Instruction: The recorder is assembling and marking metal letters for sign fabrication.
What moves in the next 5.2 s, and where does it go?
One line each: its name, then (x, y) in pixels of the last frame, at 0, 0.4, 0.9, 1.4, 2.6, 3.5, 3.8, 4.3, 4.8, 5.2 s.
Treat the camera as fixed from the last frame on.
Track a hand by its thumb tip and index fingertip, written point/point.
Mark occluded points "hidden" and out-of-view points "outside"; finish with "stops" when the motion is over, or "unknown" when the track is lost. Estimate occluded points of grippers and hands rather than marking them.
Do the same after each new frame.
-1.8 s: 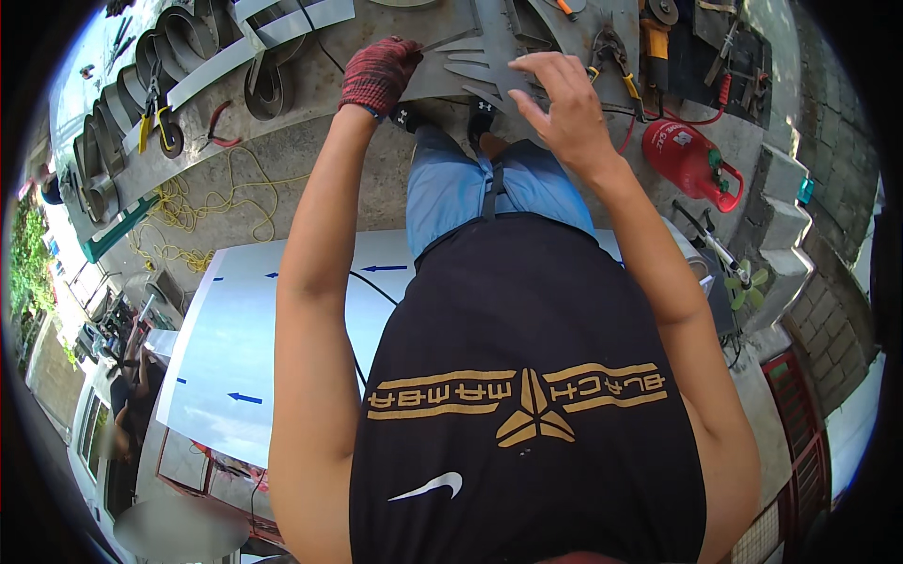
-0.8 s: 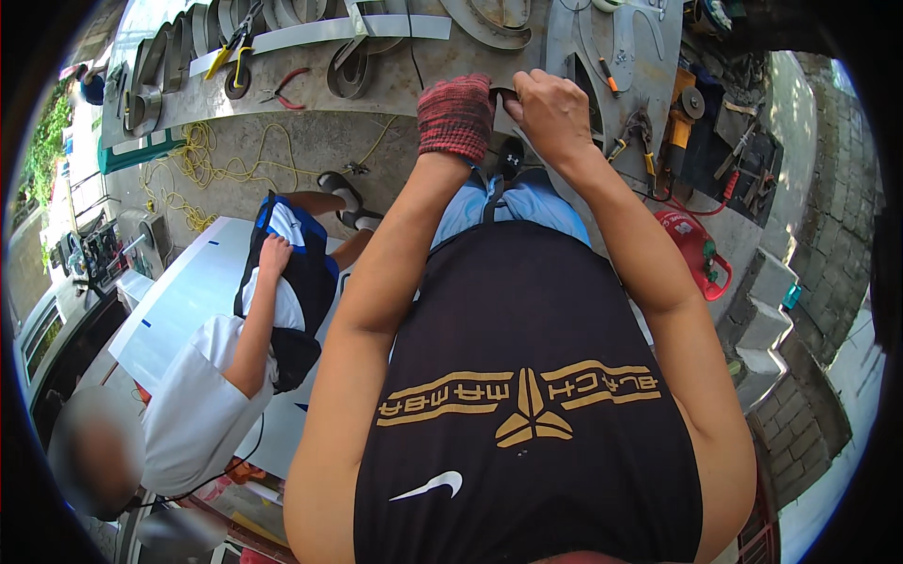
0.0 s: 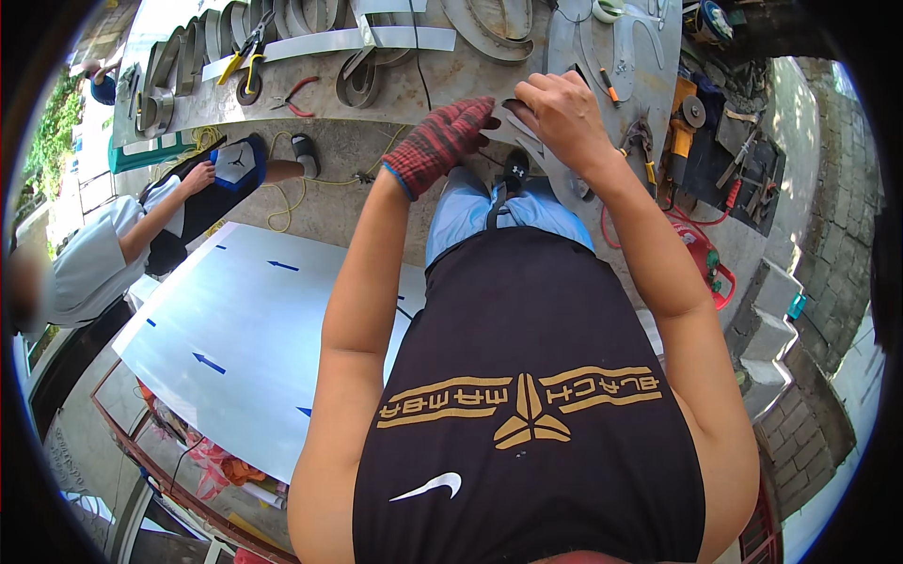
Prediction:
short curved metal strip: (511, 103) (512, 98) (521, 111) (523, 125) hidden (492, 108) (520, 101) (531, 104) stops
left hand: (486, 124)/(496, 104) (480, 139)/(498, 106) (478, 120)/(495, 102) (504, 134)/(518, 118) (491, 144)/(486, 125) (486, 113)/(493, 107) (506, 105)/(518, 98) (515, 105)/(526, 100) stops
right hand: (514, 108)/(526, 103) (531, 101)/(539, 94) (540, 120)/(547, 117) (539, 133)/(548, 132) (554, 131)/(557, 128) (567, 136)/(566, 121) (571, 168)/(569, 157) (526, 164)/(525, 156) (519, 149)/(517, 144) (515, 140)/(516, 136)

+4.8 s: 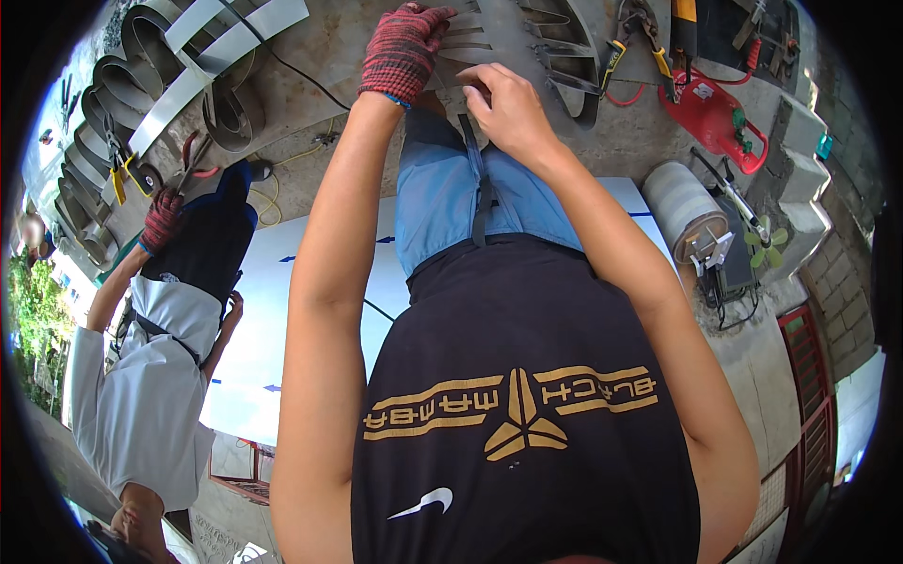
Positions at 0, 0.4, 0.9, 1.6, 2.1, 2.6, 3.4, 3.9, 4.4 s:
short curved metal strip: (463, 14) (464, 15) (466, 19) (458, 28) stops
left hand: (437, 27)/(451, 9) (440, 28)/(454, 11) (448, 35)/(456, 18) (442, 46)/(425, 28) (454, 66)/(410, 53) (442, 56)/(421, 38) (438, 47)/(432, 28) (442, 45)/(431, 30) (440, 45)/(428, 35)
right hand: (471, 90)/(465, 79) (460, 78)/(459, 68) (460, 23)/(454, 32) (472, 28)/(460, 29) (473, 31)/(464, 29) (471, 30)/(463, 29) (472, 28)/(462, 27) (471, 25)/(460, 25) (463, 29)/(458, 26)

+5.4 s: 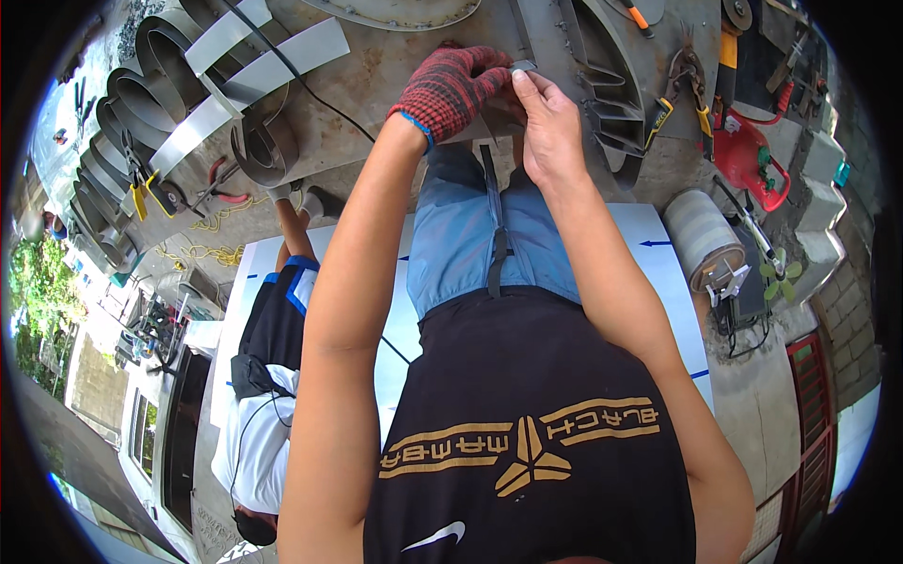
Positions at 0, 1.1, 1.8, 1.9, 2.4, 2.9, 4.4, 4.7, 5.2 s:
short curved metal strip: (518, 66) (512, 58) (514, 63) (514, 62) (504, 69) (499, 121) (506, 68) stops
left hand: (505, 76)/(498, 59) (497, 63)/(495, 55) (502, 71)/(498, 63) (501, 72)/(495, 62) (497, 87)/(483, 68) (482, 134)/(481, 115) (483, 86)/(487, 66) (486, 94)/(490, 69) (488, 91)/(491, 65)
right hand: (520, 71)/(514, 68) (502, 99)/(489, 69) (502, 101)/(495, 71) (505, 100)/(499, 71) (537, 116)/(539, 92) (529, 134)/(530, 115) (519, 99)/(519, 90) (510, 83)/(508, 74) (511, 75)/(507, 69)

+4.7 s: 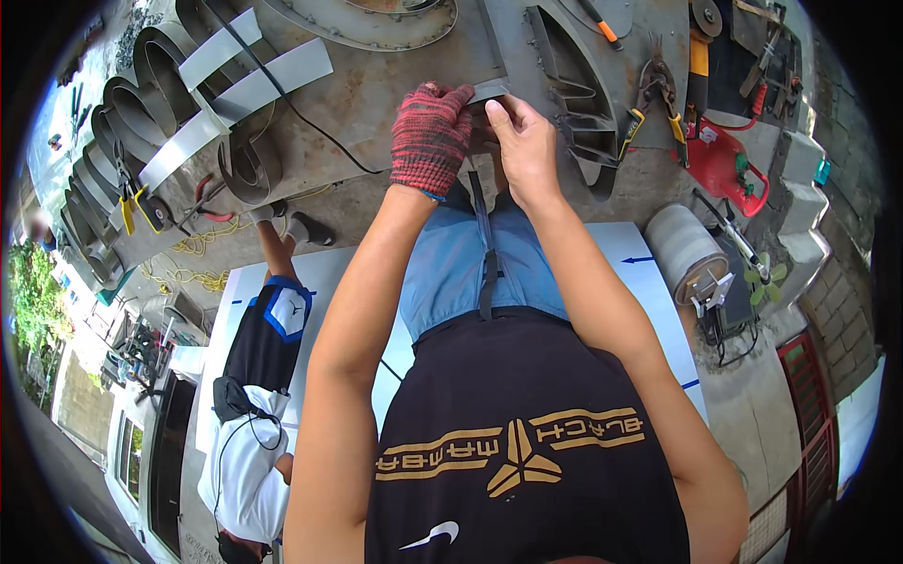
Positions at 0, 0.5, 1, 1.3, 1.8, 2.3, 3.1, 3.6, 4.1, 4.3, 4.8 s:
left hand: (464, 114)/(468, 91) (467, 112)/(469, 87) (470, 115)/(472, 89) (471, 115)/(473, 90) (470, 115)/(472, 89) (472, 114)/(472, 90) (471, 114)/(472, 91) (471, 114)/(472, 91) (473, 105)/(466, 83) (476, 98)/(463, 83) (477, 90)/(473, 77)

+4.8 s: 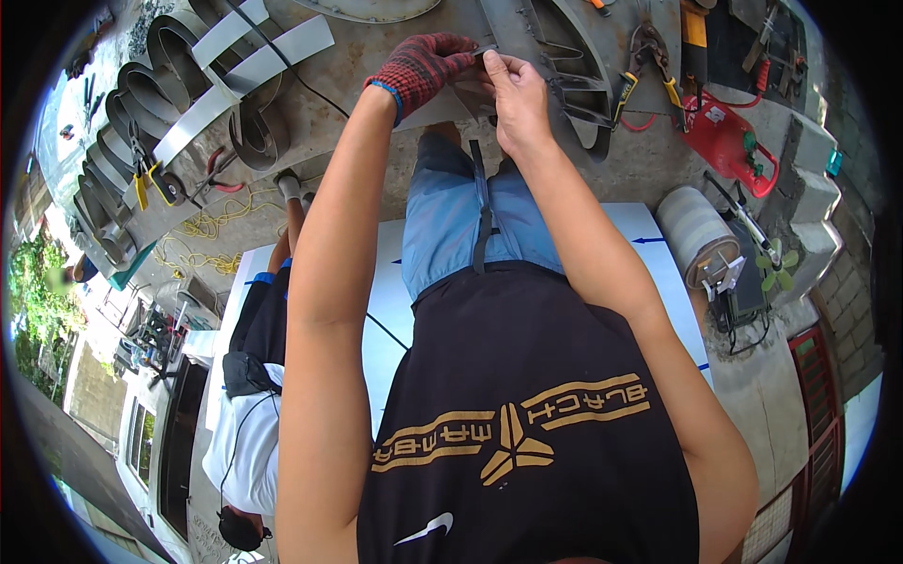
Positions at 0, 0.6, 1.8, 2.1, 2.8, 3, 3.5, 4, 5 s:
right hand: (489, 55)/(490, 57) (548, 121)/(539, 119) outside outside outside outside outside outside (525, 64)/(528, 55)

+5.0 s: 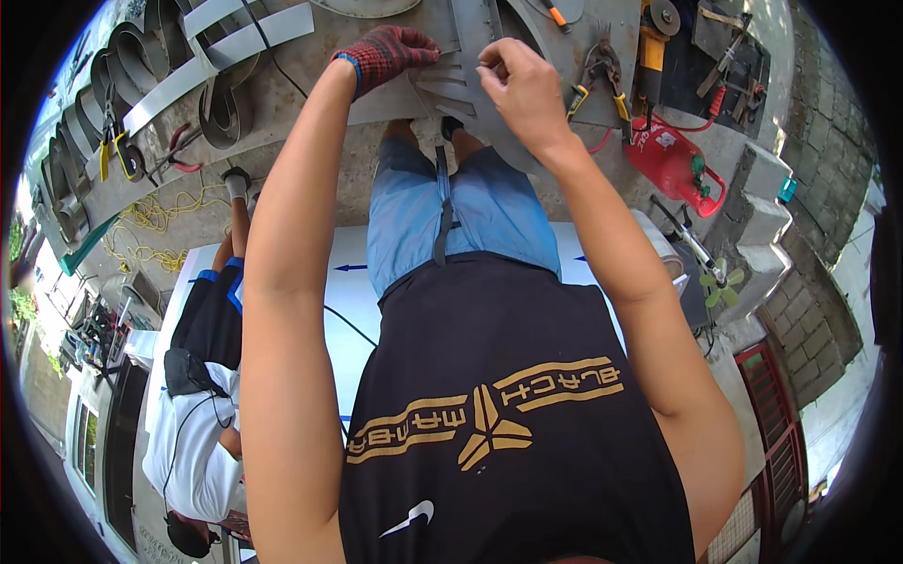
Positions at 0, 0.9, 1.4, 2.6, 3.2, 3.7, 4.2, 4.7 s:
long thin silver stick: hidden hidden hidden outside hidden hidden (484, 106) (470, 82)
right hand: (486, 69)/(490, 60) (457, 68)/(469, 64) (460, 72)/(471, 65) outside outside outside (505, 120)/(504, 120) (487, 94)/(486, 97)

